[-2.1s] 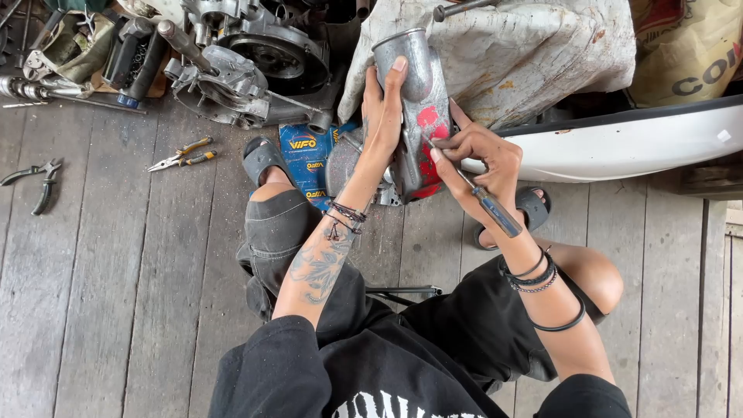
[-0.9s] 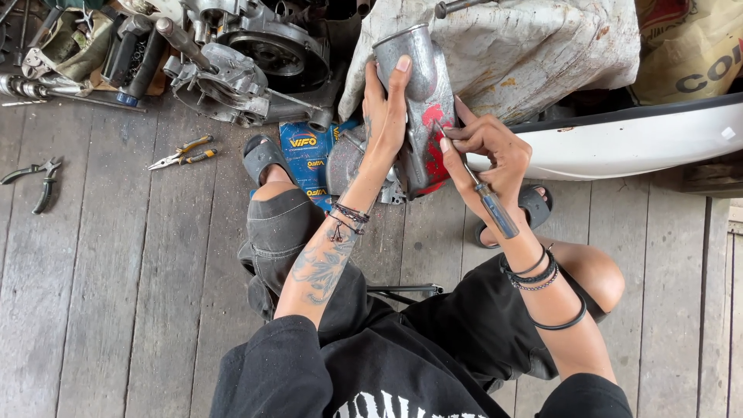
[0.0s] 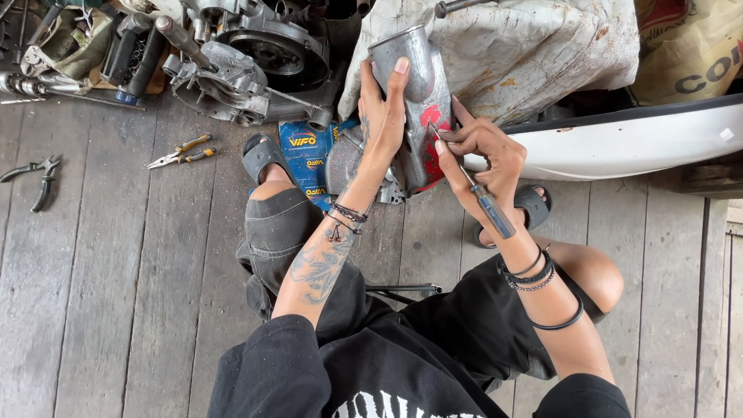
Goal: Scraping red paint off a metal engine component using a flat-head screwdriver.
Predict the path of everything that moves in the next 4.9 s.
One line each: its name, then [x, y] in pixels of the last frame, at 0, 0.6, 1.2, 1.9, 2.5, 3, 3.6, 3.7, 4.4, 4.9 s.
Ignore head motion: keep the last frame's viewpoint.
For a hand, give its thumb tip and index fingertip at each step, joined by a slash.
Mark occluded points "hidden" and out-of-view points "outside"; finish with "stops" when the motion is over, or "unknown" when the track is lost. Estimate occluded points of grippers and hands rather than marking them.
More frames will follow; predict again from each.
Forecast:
blue-handled flat-head screwdriver: [476, 187] [480, 174] [479, 181] [482, 172] [482, 177] [487, 174] [482, 182] [487, 178] [483, 177] [485, 171]
left hand: [401, 64]/[392, 62] [407, 65]/[392, 63] [401, 63]/[370, 54] [406, 64]/[387, 57] [404, 64]/[386, 57] [404, 63]/[382, 54] [394, 62]/[363, 57] [396, 62]/[377, 54] [397, 61]/[389, 53] [408, 67]/[383, 57]
right hand: [442, 137]/[455, 161] [450, 132]/[466, 155] [444, 136]/[459, 157] [454, 125]/[466, 149] [451, 129]/[467, 153] [458, 123]/[472, 147] [444, 137]/[458, 159] [452, 130]/[465, 154] [450, 129]/[460, 150] [458, 119]/[466, 140]

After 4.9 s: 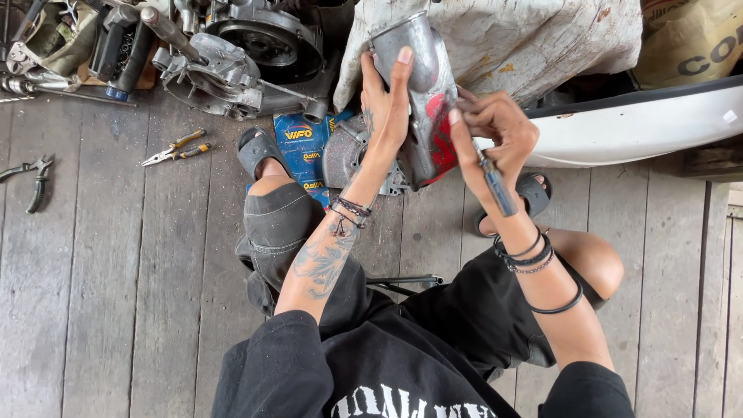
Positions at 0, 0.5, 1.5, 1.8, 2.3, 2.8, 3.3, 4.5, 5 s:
blue-handled flat-head screwdriver: [484, 163] [478, 167] [479, 167] [481, 168] [487, 167] [513, 153] [506, 156] [512, 154] [527, 144]
left hand: [404, 55]/[377, 46] [402, 52]/[386, 44] [401, 53]/[387, 46] [401, 54]/[370, 39] [396, 52]/[369, 49] [390, 47]/[376, 33] [385, 43]/[389, 21] [387, 39]/[391, 34] [390, 44]/[402, 33]
right hand: [456, 109]/[465, 131] [451, 114]/[466, 138] [446, 116]/[462, 140] [448, 118]/[461, 139] [449, 118]/[468, 140] [465, 112]/[485, 121] [475, 117]/[488, 110] [480, 132]/[487, 113] [490, 126]/[474, 122]

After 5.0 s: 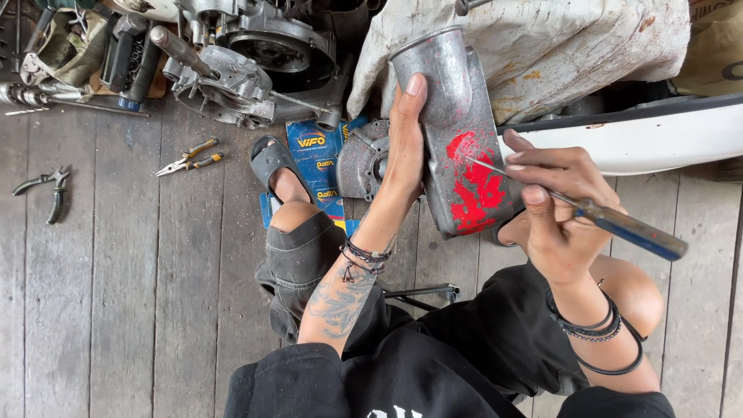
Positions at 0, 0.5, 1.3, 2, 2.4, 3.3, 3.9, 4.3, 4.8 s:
metal engine housing with red paint: [457, 130] [454, 128] [448, 134] [437, 128] [434, 127] [440, 131] [442, 132] [447, 134] [450, 138]
blue-handled flat-head screwdriver: [575, 204] [541, 224] [505, 231] [508, 230] [517, 231] [534, 229] [526, 231] [530, 228] [536, 229]
left hand: [417, 80]/[427, 60] [415, 85]/[391, 66] [430, 94]/[416, 63] [415, 89]/[371, 71] [410, 83]/[386, 55] [421, 90]/[379, 73] [423, 91]/[380, 78] [431, 95]/[385, 77] [431, 92]/[423, 70]
right hand: [533, 186]/[511, 172] [510, 195]/[500, 183] [483, 195]/[470, 183] [482, 196]/[466, 184] [487, 201]/[467, 196] [499, 200]/[477, 194] [494, 203]/[468, 189] [496, 196]/[472, 188] [498, 195]/[475, 190]

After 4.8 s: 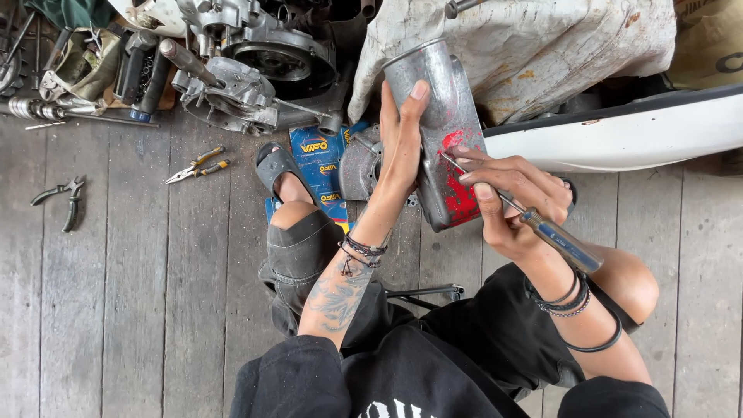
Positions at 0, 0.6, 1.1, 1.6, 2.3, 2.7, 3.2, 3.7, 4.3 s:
left hand: [420, 88]/[414, 70] [414, 89]/[380, 79] [414, 95]/[370, 78] [411, 92]/[369, 83] [419, 87]/[375, 78] [416, 84]/[370, 73] [424, 71]/[376, 65] [417, 94]/[384, 63] [419, 97]/[374, 71]

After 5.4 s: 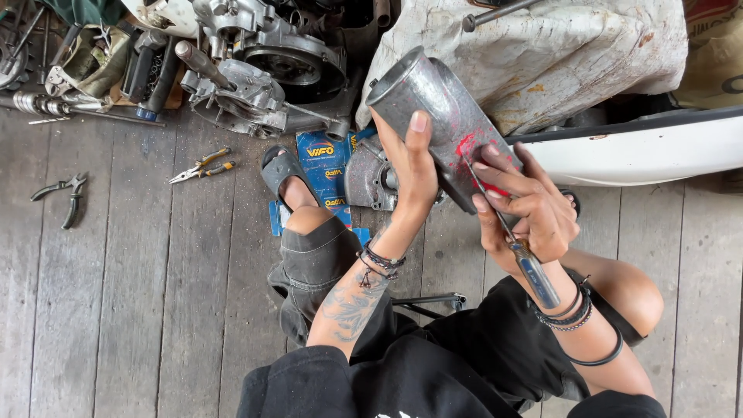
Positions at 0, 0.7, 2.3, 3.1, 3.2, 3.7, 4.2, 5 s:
metal engine housing with red paint: [446, 128] [463, 123] [419, 134] [390, 145] [395, 143] [434, 146] [451, 153] [440, 148]
blue-handled flat-head screwdriver: [510, 238] [546, 221] [672, 174] [623, 199] [616, 203] [577, 223] [551, 189] [542, 239]
left hand: [421, 101]/[365, 79] [444, 132]/[405, 103] [379, 136]/[359, 83] [340, 156]/[332, 101] [356, 144]/[343, 103] [414, 148]/[379, 109] [443, 147]/[402, 107] [409, 134]/[390, 101]
right hand: [473, 197]/[484, 204] [518, 174]/[523, 192] [679, 195]/[667, 182] unknown

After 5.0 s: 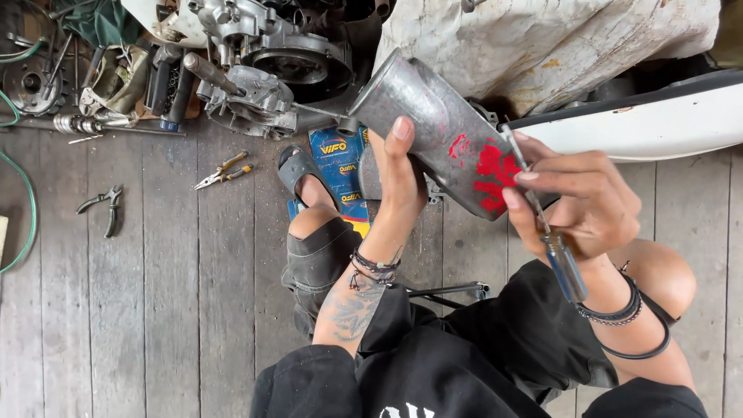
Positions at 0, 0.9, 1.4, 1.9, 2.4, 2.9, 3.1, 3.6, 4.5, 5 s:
metal engine housing with red paint: [439, 136] [445, 131] [453, 128] [454, 129] [454, 129] [452, 131] [451, 131] [451, 132] [449, 136] [448, 138]
blue-handled flat-head screwdriver: [543, 223] [582, 196] [582, 167] [590, 165] [581, 172] [586, 181] [585, 183] [582, 190] [586, 184] [591, 187]
left hand: [403, 124]/[387, 92] [416, 119]/[396, 87] [434, 101]/[400, 68] [432, 103]/[405, 72] [442, 101]/[404, 70] [430, 109]/[405, 77] [429, 112]/[405, 81] [428, 116]/[401, 86] [425, 120]/[401, 88] [421, 120]/[402, 91]
right hand: [513, 183]/[530, 178] [518, 172]/[545, 175] [519, 144]/[550, 157] [528, 144]/[552, 152] [519, 151]/[550, 156] [526, 157]/[554, 162] [527, 160]/[555, 165] [524, 164]/[549, 168] [527, 159]/[547, 167] [530, 160]/[552, 168]

